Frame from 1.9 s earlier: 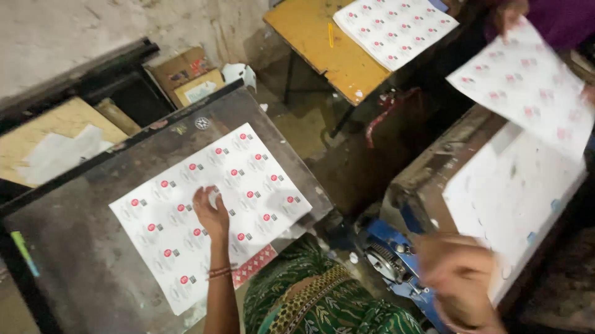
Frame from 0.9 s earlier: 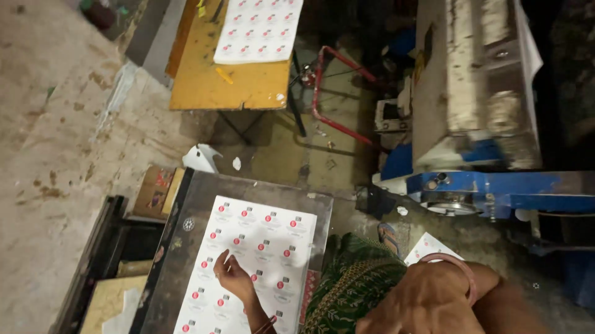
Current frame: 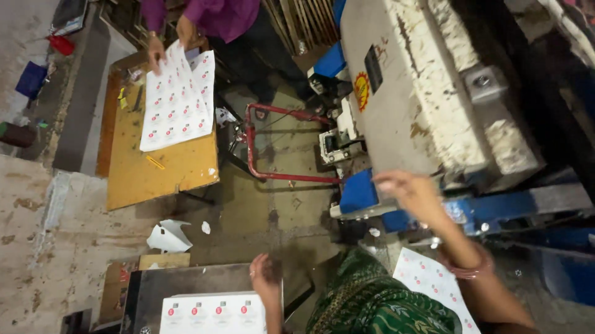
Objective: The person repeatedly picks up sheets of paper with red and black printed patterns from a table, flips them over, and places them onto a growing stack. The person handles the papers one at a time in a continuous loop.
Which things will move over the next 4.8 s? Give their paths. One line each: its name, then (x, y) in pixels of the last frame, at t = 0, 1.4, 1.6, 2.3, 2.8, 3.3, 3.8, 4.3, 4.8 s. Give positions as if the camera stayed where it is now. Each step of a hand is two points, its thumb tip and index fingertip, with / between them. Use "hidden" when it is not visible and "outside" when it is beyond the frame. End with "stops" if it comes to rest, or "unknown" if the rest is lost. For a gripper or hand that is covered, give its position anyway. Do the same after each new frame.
white sheet with red and black print: (173, 97) (173, 97) (173, 97) (173, 97) (173, 97) (255, 210) outside outside outside
left hand: (269, 262)/(266, 255) outside outside (208, 332)/(195, 333) (241, 269)/(234, 265) (235, 272)/(232, 268) outside outside outside
right hand: (387, 185)/(380, 178) outside/(230, 331) (259, 311)/(229, 293) (300, 277)/(290, 266) (417, 106)/(448, 84) (249, 293)/(232, 271) (258, 333)/(242, 321) (255, 310)/(238, 292) outside

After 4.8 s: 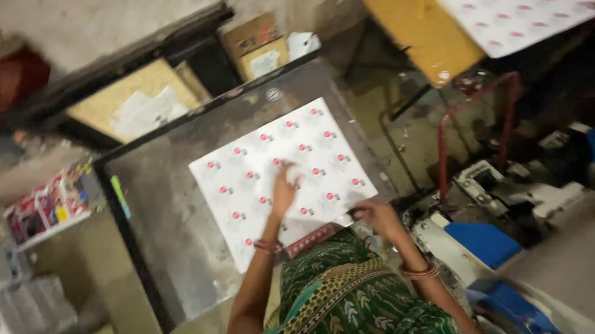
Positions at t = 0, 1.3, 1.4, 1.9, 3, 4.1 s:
white sheet with red and black print: hidden outside outside hidden outside (316, 194)
left hand: (296, 177)/(291, 167) (427, 241)/(409, 240) (420, 214)/(409, 217) (409, 204)/(422, 208) (468, 205)/(466, 200) (224, 187)/(202, 183)
right hand: (357, 216)/(357, 205) (417, 204)/(388, 212) (424, 204)/(396, 199) (430, 245)/(398, 216) outside (387, 226)/(384, 188)

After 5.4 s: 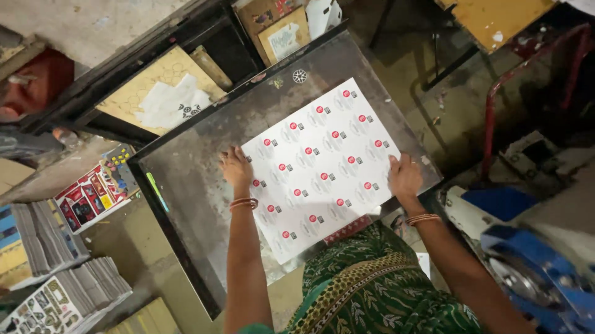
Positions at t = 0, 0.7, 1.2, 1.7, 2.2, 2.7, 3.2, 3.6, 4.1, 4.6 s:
white sheet with red and black print: outside outside hidden hidden hidden outside (415, 156) (338, 184) (329, 189) (366, 178)
left hand: (238, 147)/(235, 148) (237, 155)/(234, 154) (237, 152)/(229, 152) (336, 153)/(329, 147) (465, 189)/(465, 183) (463, 194)/(458, 185) (319, 171)/(306, 171) (248, 184)/(236, 182) (239, 166)/(233, 162) (421, 184)/(421, 169)
right hand: (392, 156)/(401, 156) (403, 157)/(408, 154) (442, 192)/(443, 186) (447, 251)/(447, 249) outside outside (442, 216)/(437, 198) (406, 215)/(408, 184) (417, 204)/(425, 178) (537, 239)/(544, 226)

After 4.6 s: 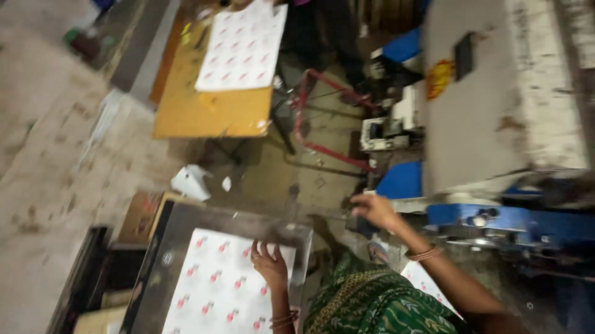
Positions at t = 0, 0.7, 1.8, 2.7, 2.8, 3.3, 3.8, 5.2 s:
white sheet with red and black print: hidden (472, 46) (225, 299) (215, 312) stops
left hand: (275, 247)/(264, 238) (302, 229)/(293, 221) outside (215, 296)/(204, 294) (239, 274)/(235, 268) (252, 264)/(239, 243) (215, 301)/(222, 260) (349, 198)/(347, 189)
right hand: (356, 212)/(354, 199) (442, 109)/(454, 102) (291, 250)/(269, 226) (305, 259)/(298, 241) (294, 274)/(282, 248) (249, 263)/(239, 242) (264, 321)/(230, 301) (426, 172)/(421, 167)

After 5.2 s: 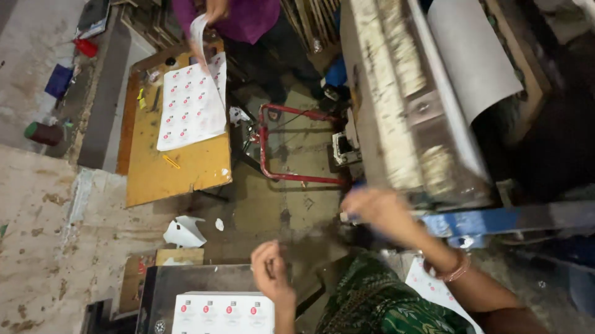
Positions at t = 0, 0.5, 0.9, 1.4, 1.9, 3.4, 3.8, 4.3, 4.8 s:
white sheet with red and black print: (472, 56) (348, 117) (218, 311) outside outside outside hidden hidden hidden
white sheet with red and black print: (193, 102) (193, 102) (193, 102) hidden hidden outside outside outside (219, 327)
left hand: (280, 262)/(280, 250) (294, 251)/(278, 243) outside outside outside outside outside outside (253, 271)/(241, 267)
right hand: (355, 211)/(351, 206) (330, 167)/(335, 162) (258, 328)/(244, 320) (266, 319)/(234, 301) (279, 298)/(259, 275) (271, 318)/(252, 313) (272, 309)/(242, 292) (276, 295)/(256, 275) (355, 174)/(355, 178)

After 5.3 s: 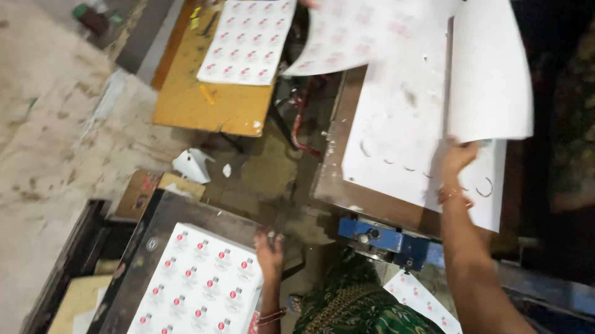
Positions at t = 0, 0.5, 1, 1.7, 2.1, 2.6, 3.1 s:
white sheet with red and black print: (488, 74) (222, 251) (181, 310) (187, 289) stops
white sheet with red and black print: (363, 32) (363, 32) (363, 32) (363, 32) (363, 32) (421, 112) (194, 267)
left hand: (277, 235)/(268, 225) (184, 303)/(181, 305) outside (172, 292)/(158, 292) (246, 241)/(234, 234) (269, 246)/(258, 236) (162, 324)/(158, 325)
right hand: (464, 142)/(466, 135) (260, 284)/(249, 272) (257, 275)/(238, 248) (284, 258)/(279, 241) (463, 172)/(470, 176) (381, 155)/(390, 149) (251, 287)/(237, 273)

